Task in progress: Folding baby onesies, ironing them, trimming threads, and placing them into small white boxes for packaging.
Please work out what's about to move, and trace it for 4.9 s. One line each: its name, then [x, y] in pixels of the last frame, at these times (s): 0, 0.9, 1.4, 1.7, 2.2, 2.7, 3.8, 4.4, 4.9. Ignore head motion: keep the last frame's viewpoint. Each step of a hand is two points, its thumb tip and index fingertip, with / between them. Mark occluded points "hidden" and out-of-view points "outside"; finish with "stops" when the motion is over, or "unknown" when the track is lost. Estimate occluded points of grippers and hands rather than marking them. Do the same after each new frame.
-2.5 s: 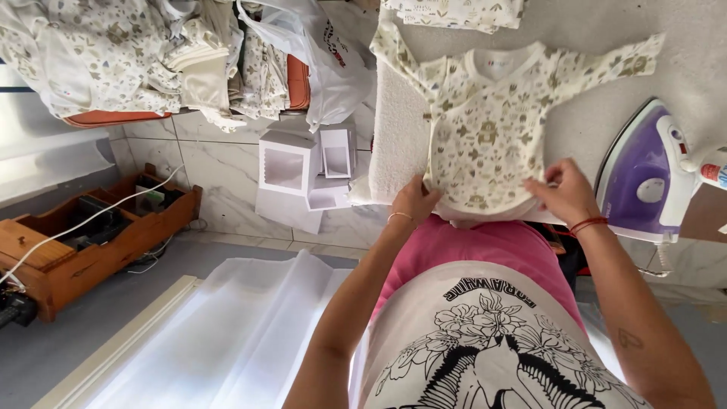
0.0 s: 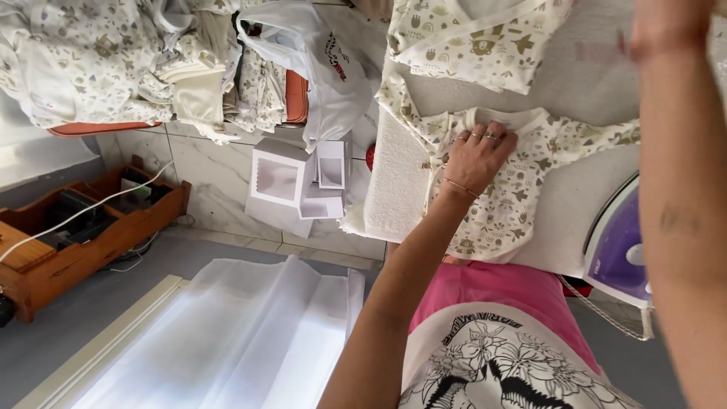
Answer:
cream animal-print baby onesie: [491, 187] [492, 199] [487, 195] [474, 199] [466, 205] [462, 206] [472, 194] [475, 201] [481, 204]
green thread snips: hidden [519, 161] [610, 116] [613, 123] [613, 123] [613, 123] [613, 123] [613, 111] [662, 112]
left hand: [511, 141]/[511, 139] [506, 137]/[499, 134] [419, 138]/[430, 122] [422, 170]/[423, 164] [433, 169]/[424, 154] [443, 175]/[432, 164] [442, 175]/[436, 164] [457, 170]/[431, 180] [443, 172]/[436, 189]
right hand: outside [511, 159]/[522, 175] [603, 114]/[610, 121] [488, 153]/[485, 154] [444, 184]/[447, 184] [443, 182]/[447, 178] [443, 180]/[453, 180] [605, 126]/[620, 120] [527, 167]/[547, 145]

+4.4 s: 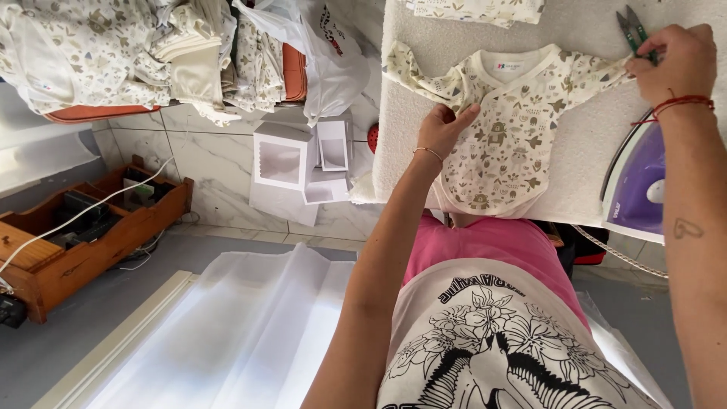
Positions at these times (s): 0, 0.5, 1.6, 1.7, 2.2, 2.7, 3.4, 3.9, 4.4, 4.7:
cream animal-print baby onesie: [498, 134] [504, 138] [489, 133] [481, 112] stops
green thread snips: [637, 34] [698, 18] stops
left hand: [476, 106]/[448, 122] [463, 103]/[457, 123] [367, 79]/[350, 71] [373, 81]/[343, 69] [454, 212]/[460, 189] [463, 203]/[456, 192] [459, 200]/[454, 201] [468, 199]/[462, 195] [463, 203]/[454, 205] [463, 192]/[455, 191]
right hand: [627, 56]/[644, 47] [548, 102]/[568, 77] [665, 64]/[678, 49] [645, 53]/[661, 50] [463, 211]/[463, 208] [478, 195]/[476, 192] [477, 198]/[477, 187] [479, 188]/[476, 183] [480, 195]/[473, 188] [477, 189]/[479, 182]

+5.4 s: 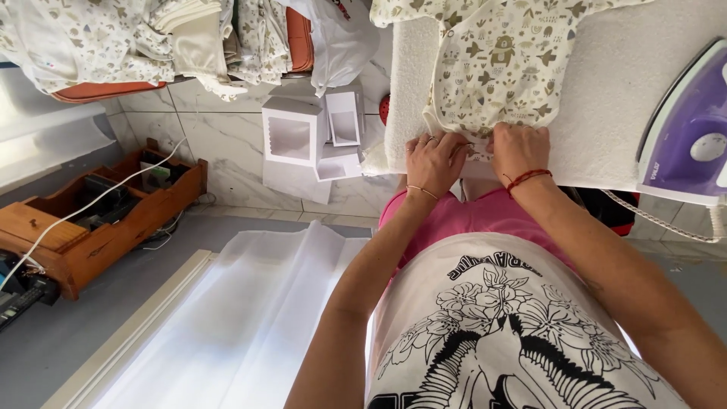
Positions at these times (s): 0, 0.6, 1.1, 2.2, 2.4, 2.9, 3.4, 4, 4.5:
cream animal-print baby onesie: [500, 52] [497, 41] [499, 42] [474, 54] [461, 86] [458, 63] [463, 72] [457, 70] [458, 82]
left hand: [465, 148]/[460, 145] [470, 142]/[462, 139] [471, 143]/[465, 140] [410, 189]/[410, 188] [396, 181]/[415, 176] [495, 162]/[518, 120] [467, 168]/[481, 147] [451, 172]/[480, 161] [436, 200]/[450, 173]
right hand: [502, 149]/[500, 146] [489, 145]/[496, 133] [489, 147]/[501, 139] outside/[688, 134] [670, 141]/[630, 156] [522, 170]/[510, 186] [504, 183]/[500, 185] [501, 160]/[490, 149] [527, 192]/[496, 169]

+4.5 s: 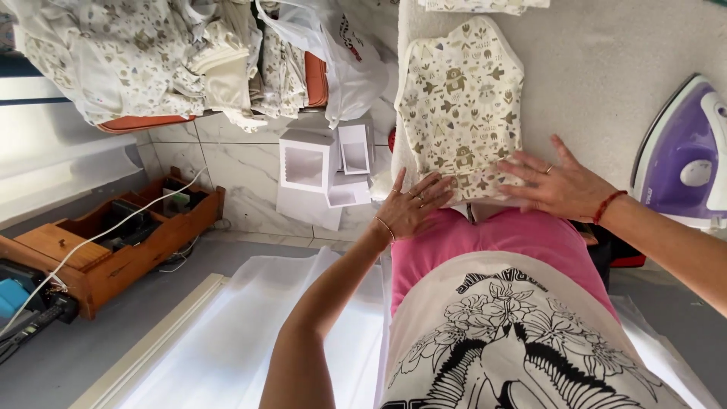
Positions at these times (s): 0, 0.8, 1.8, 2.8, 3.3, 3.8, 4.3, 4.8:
cream animal-print baby onesie: [462, 111] [473, 148] [474, 156] outside stops
cream animal-print baby onesie: hidden hidden hidden hidden [95, 73] [18, 58] [303, 220] [549, 200]
left hand: [441, 217]/[454, 192] [413, 118]/[425, 112] [442, 193]/[440, 180] [333, 33]/outside [112, 92]/[102, 115] [56, 91]/[64, 82] [223, 248]/[283, 219] [456, 158]/[444, 135]
right hand: [527, 209]/[495, 186] [518, 94]/[505, 90] [510, 182]/[522, 171] outside [338, 114]/[320, 103] [295, 115]/[279, 103] [401, 189]/[362, 148] [639, 189]/[657, 187]

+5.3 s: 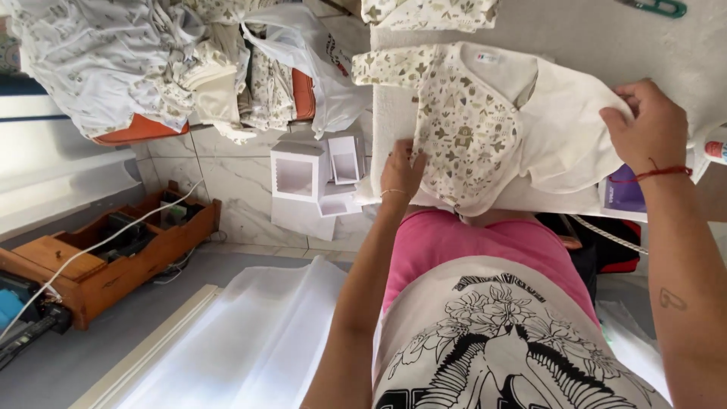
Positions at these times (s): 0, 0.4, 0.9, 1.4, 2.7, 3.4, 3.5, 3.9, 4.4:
cream animal-print baby onesie: [483, 127] [481, 127] [477, 126] [464, 132] [464, 146] [463, 144] [465, 138] stops
left hand: [424, 154]/[413, 147] [426, 175]/[418, 175] [423, 181]/[412, 194] [419, 210]/[419, 216] [437, 218]/[431, 204] [433, 203]/[428, 199] [431, 203]/[428, 200] [429, 200]/[423, 196] [408, 177]/[391, 162]
right hand: [605, 110]/[616, 94] [611, 126]/[635, 128] [515, 172]/[516, 169] [445, 213]/[449, 216] [451, 207]/[456, 204] [460, 200]/[456, 196] [451, 202]/[453, 193] [436, 198]/[444, 194] [451, 187]/[455, 185]

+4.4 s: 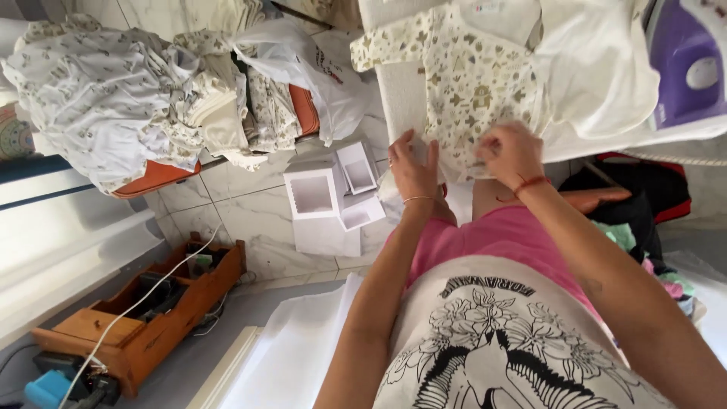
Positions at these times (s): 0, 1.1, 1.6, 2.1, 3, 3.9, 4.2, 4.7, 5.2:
cream animal-print baby onesie: [485, 89] [492, 85] [480, 86] [490, 83] [511, 66] [481, 79] [489, 81] [510, 83] [580, 31]
purple and white iron: [689, 66] [664, 112] [465, 75] [457, 92] outside outside stops
left hand: [433, 145]/[411, 134] [427, 42]/[412, 20] [399, 28]/[384, 29] [401, 30]/[385, 37] [652, 36]/[649, 36] [476, 131]/[470, 90] [467, 93]/[426, 85] [483, 42]/[510, 71] [468, 61]/[462, 29]
right hand: [480, 148]/[483, 145] [691, 115]/outside [463, 74]/[465, 36] [454, 97]/[460, 58] outside [564, 0]/[607, 3] [562, 31]/outside [593, 156]/[550, 139] outside/[694, 93]

